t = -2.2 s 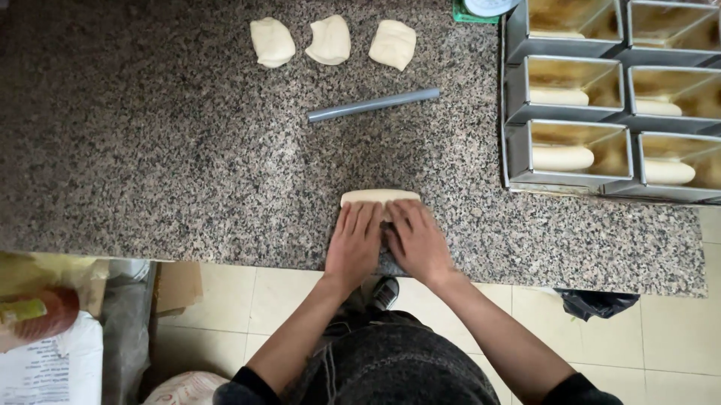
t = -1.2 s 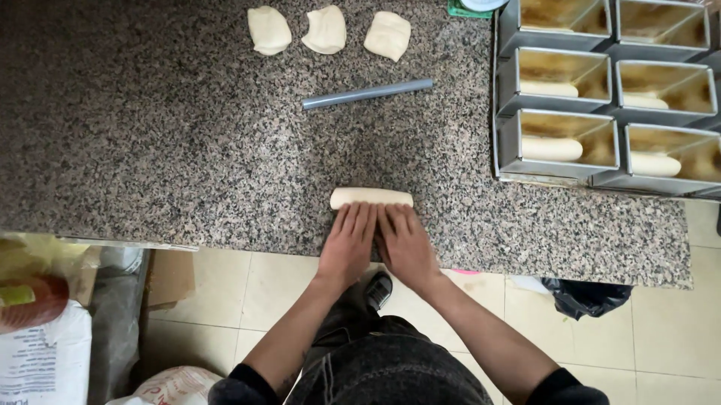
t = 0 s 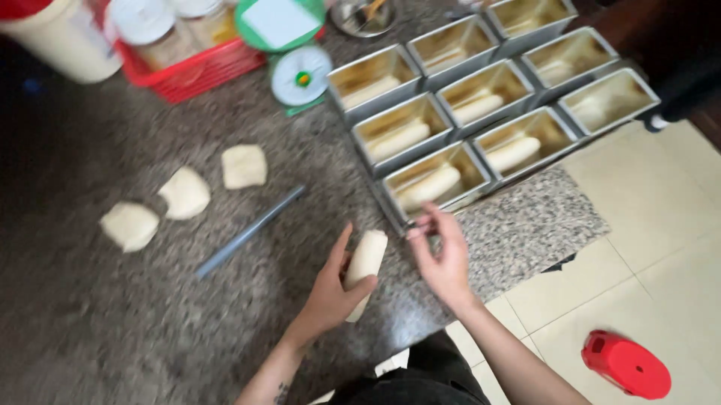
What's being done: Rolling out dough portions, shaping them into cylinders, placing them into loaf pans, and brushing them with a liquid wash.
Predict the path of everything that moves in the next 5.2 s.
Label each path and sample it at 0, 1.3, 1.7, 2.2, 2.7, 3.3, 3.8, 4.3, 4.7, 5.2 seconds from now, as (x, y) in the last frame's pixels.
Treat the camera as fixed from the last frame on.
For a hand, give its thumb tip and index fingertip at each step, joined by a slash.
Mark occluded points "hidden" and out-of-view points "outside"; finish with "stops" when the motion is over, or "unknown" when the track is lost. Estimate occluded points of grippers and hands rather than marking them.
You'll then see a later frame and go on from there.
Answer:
pale dough portion: (364, 270) (444, 59) (448, 59) (454, 50) (442, 55) stops
pale dough portion: (131, 225) (131, 225) (131, 225) (131, 225) (131, 225) (131, 225) (147, 216) (231, 241) (256, 250) (287, 262)
left hand: (373, 276)/(349, 225) (434, 68)/(431, 65) (433, 61)/(446, 57) (454, 47)/(442, 65) (320, 118)/(319, 108) (141, 285)/(134, 277) (134, 205)/(125, 212) (233, 235)/(222, 216) (237, 226)/(263, 242) (260, 252)/(290, 251)
right hand: (413, 230)/(421, 205) (527, 181)/(548, 169) (525, 183)/(546, 169) (525, 181)/(545, 169) (540, 168)/(558, 147) (273, 263)/(270, 239) (286, 254)/(292, 230) (239, 213)/(235, 196) (256, 240)/(274, 224) (281, 245)/(292, 250)

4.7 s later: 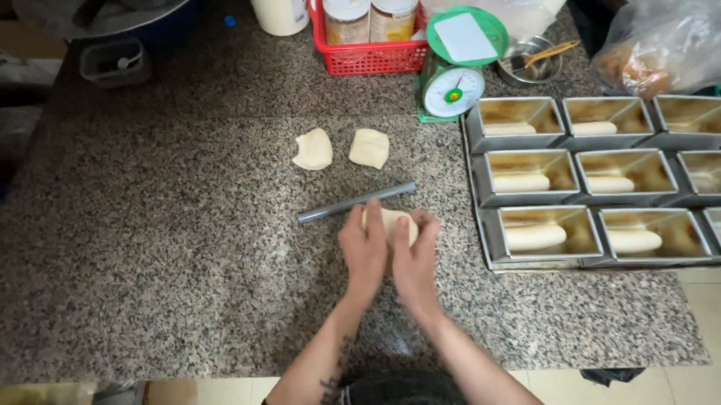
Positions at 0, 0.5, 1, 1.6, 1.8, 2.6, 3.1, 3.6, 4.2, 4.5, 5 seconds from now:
pale dough portion: (391, 228) (409, 249) (407, 245) (377, 221) (364, 251) (365, 272) (370, 280) stops
gray pipe rolling pin: (357, 202) (357, 202) (357, 202) (357, 202) (357, 202) (355, 208) (360, 267) (363, 274) (369, 319) (365, 284) (360, 212)
left hand: (379, 201)/(386, 225) (389, 232)/(406, 243) (394, 238)/(388, 221) (388, 246)/(379, 224) (370, 266)/(381, 255) (327, 232)/(334, 213) (345, 264)/(343, 256) (348, 241)/(336, 223) (334, 339)/(344, 308) (336, 300)/(339, 275) (351, 179)/(340, 150)
right hand: (391, 221)/(401, 214) (400, 234)/(402, 243) (400, 231)/(399, 240) (427, 208)/(411, 205) (436, 224)/(423, 225) (340, 304)/(351, 260) (400, 273)/(389, 262) (384, 243)/(397, 223) (399, 328)/(403, 299) (394, 298)/(399, 277) (380, 181)/(395, 156)

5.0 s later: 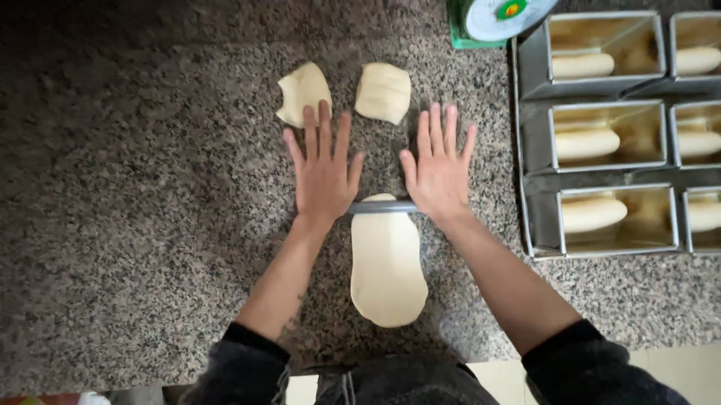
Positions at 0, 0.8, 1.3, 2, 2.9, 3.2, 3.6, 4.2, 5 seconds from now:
pale dough portion: (388, 261) (388, 261) (391, 271) (386, 246) (396, 278) (389, 264) (389, 267) (389, 277) (392, 293)
gray pipe rolling pin: (382, 207) (345, 188) (334, 177) stops
left hand: (363, 150)/(347, 110) (324, 208)/(313, 204) (378, 245)/(381, 214) (388, 281)/(387, 250) (388, 278)/(385, 258) (393, 304)/(390, 279) (394, 303)/(391, 276) (392, 320)/(392, 292) (401, 345)/(397, 317)
right hand: (402, 149)/(424, 112) (415, 240)/(412, 219) (387, 245)/(384, 219) (392, 281)/(391, 257) (405, 288)/(400, 263) (398, 308)/(391, 281) (399, 309)/(395, 279) (404, 326)/(394, 296) (406, 342)/(399, 313)

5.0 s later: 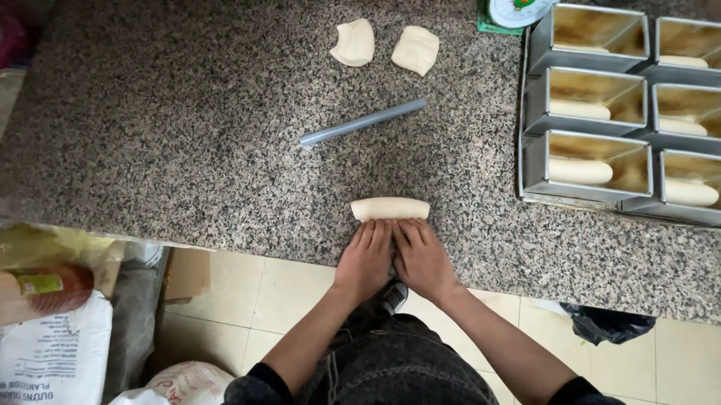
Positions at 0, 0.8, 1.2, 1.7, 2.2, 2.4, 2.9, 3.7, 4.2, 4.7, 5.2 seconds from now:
pale dough portion: (390, 209) (389, 217) (389, 221) (389, 236) (434, 215) (510, 208) outside outside outside stops
left hand: (389, 252)/(390, 224) (388, 273)/(388, 232) (388, 259)/(391, 231) (387, 258)/(399, 235) (438, 233)/(448, 174) (520, 224)/(526, 160) outside outside outside (407, 84)/(401, 70) (429, 31)/(410, 34)
right hand: (394, 253)/(393, 224) (387, 258)/(389, 232) (390, 265)/(395, 236) (401, 261)/(415, 226) (448, 208)/(463, 178) (568, 199)/(583, 188) (709, 252)/outside outside (642, 207)/(635, 196) (469, 147)/(460, 150) (474, 153)/(475, 152)

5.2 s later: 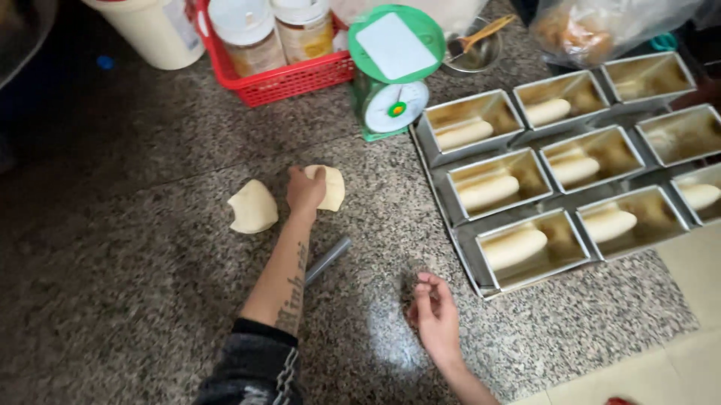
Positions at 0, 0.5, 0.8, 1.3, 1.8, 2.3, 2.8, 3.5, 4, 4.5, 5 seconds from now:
pale dough portion: (326, 188) (423, 258) (431, 291) (432, 354) (406, 360) (351, 349) stops
gray pipe rolling pin: (319, 264) (319, 264) (319, 264) (319, 264) (319, 264) (319, 264) (319, 264) (350, 328) (352, 351) outside (338, 352)
left hand: (321, 166)/(304, 170) (415, 246)/(404, 219) (409, 282)/(416, 281) (408, 339)/(427, 330) (423, 352)/(405, 329) (375, 358)/(358, 350) (305, 333)/(290, 313) (324, 330)/(318, 323) (317, 330)/(297, 305) outside/(334, 392) (318, 347)/(294, 320)
right hand: (420, 287)/(420, 279) (443, 249)/(433, 238) (425, 280)/(429, 256) (434, 318)/(416, 309) (385, 343)/(391, 348) (418, 294)/(395, 278) outside/(339, 355) (389, 308)/(379, 294) (366, 310)/(368, 281) (401, 387)/(393, 356) (367, 320)/(371, 289)

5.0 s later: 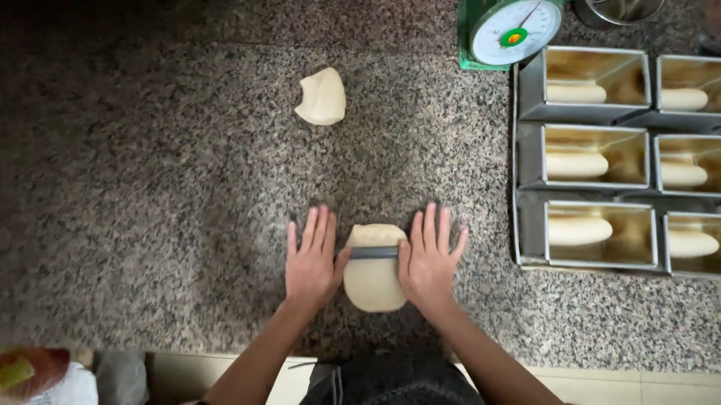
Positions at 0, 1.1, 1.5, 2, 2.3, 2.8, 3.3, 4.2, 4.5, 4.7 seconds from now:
pale dough portion: (375, 268) (375, 268) (377, 260) (378, 271) (377, 245) (376, 249) (377, 259) (377, 272) (378, 280) (378, 282)
gray pipe rolling pin: (374, 252) (351, 168) (329, 158) stops
left hand: (349, 247)/(333, 215) (324, 197)/(336, 172) (374, 231)/(377, 204) (375, 227)/(377, 215) (378, 262)/(376, 234) (376, 276)/(375, 250) (378, 285)/(376, 260) (377, 294)/(378, 272) (378, 304)/(378, 279) (381, 312)/(379, 286)
right hand: (404, 239)/(417, 212) (409, 202)/(412, 185) (385, 230)/(382, 205) (387, 240)/(383, 216) (381, 266)/(380, 244) (377, 277)/(378, 253) (380, 289)/(380, 262) (388, 302)/(381, 275) (381, 311)/(381, 280) (381, 314)/(379, 286)

